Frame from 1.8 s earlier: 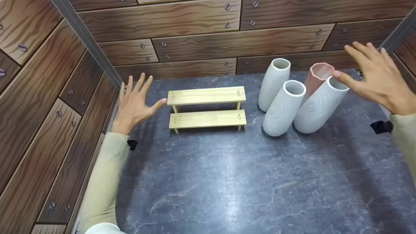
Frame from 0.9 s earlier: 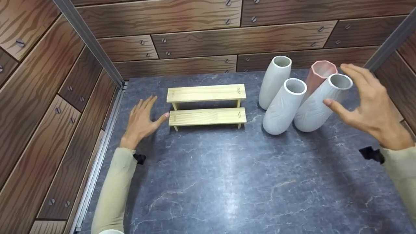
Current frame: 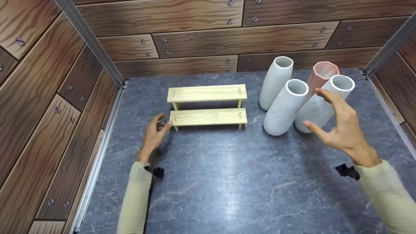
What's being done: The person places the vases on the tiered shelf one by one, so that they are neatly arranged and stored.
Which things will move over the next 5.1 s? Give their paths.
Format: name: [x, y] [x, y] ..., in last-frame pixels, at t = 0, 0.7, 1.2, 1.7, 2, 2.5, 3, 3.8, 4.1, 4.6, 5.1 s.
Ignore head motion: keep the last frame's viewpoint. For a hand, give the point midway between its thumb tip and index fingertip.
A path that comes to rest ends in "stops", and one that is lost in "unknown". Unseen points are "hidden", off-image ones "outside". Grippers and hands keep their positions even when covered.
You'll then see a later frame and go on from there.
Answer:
white leaf-embossed vase: [285, 109] [285, 109] [285, 109] [285, 108] [285, 108] [285, 109] [286, 108] [277, 99] [273, 95] [258, 89] [244, 83]
right hand: [314, 110] [300, 118] [289, 119] [285, 120] [285, 119] [284, 120] [285, 118] [277, 111] [273, 108] [259, 102] [246, 96]

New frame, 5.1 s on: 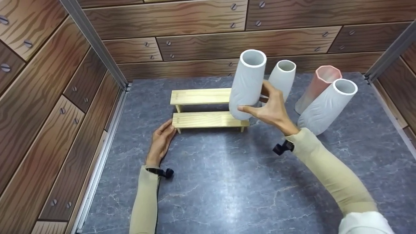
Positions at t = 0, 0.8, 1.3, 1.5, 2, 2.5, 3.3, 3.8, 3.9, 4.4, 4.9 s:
white leaf-embossed vase: [247, 86] [226, 79] [211, 71] [205, 70] [195, 65] [187, 66] stops
right hand: [249, 99] [230, 92] [217, 86] [211, 84] [200, 79] [193, 78] [195, 79] [194, 79] [193, 79] [202, 80] [215, 85]

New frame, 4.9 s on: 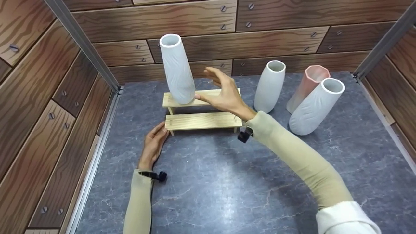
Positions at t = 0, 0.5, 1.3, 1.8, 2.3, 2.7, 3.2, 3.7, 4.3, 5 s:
white leaf-embossed vase: [316, 107] [316, 107] [316, 107] [316, 107] [316, 107] [316, 107] [316, 107] [315, 107] [316, 106] [309, 101]
right hand: [206, 87] [228, 93] [272, 110] [296, 120] [314, 124] [322, 120] [319, 117] [311, 117] [312, 116] [305, 111]

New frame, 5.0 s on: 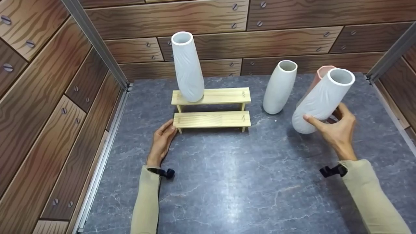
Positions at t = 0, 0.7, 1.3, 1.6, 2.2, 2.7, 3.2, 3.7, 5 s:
white leaf-embossed vase: [322, 102] [304, 95] [292, 88] [284, 83] [268, 73] [252, 65] [236, 63] [230, 62] [229, 65]
right hand: [316, 112] [301, 107] [290, 100] [282, 96] [268, 86] [253, 80] [238, 76] [233, 75] [233, 76]

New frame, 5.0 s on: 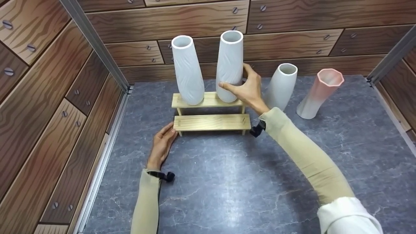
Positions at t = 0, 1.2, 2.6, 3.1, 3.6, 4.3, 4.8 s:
smooth white vase: [281, 89] [281, 89] [281, 90] [281, 90] [281, 91] [281, 92] [273, 95]
right hand: [233, 79] [280, 94] [283, 97] [281, 98] [281, 97] [282, 100] [275, 103]

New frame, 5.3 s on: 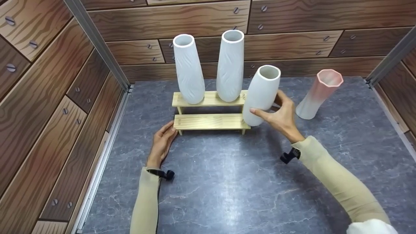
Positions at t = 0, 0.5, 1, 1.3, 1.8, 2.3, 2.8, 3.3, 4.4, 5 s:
smooth white vase: [261, 96] [247, 97] [228, 99] [216, 102] [201, 104] [194, 103] [192, 104] [189, 104] stops
right hand: [263, 104] [250, 106] [232, 108] [220, 110] [206, 112] [199, 110] [197, 111] [195, 111] [193, 111] [207, 112]

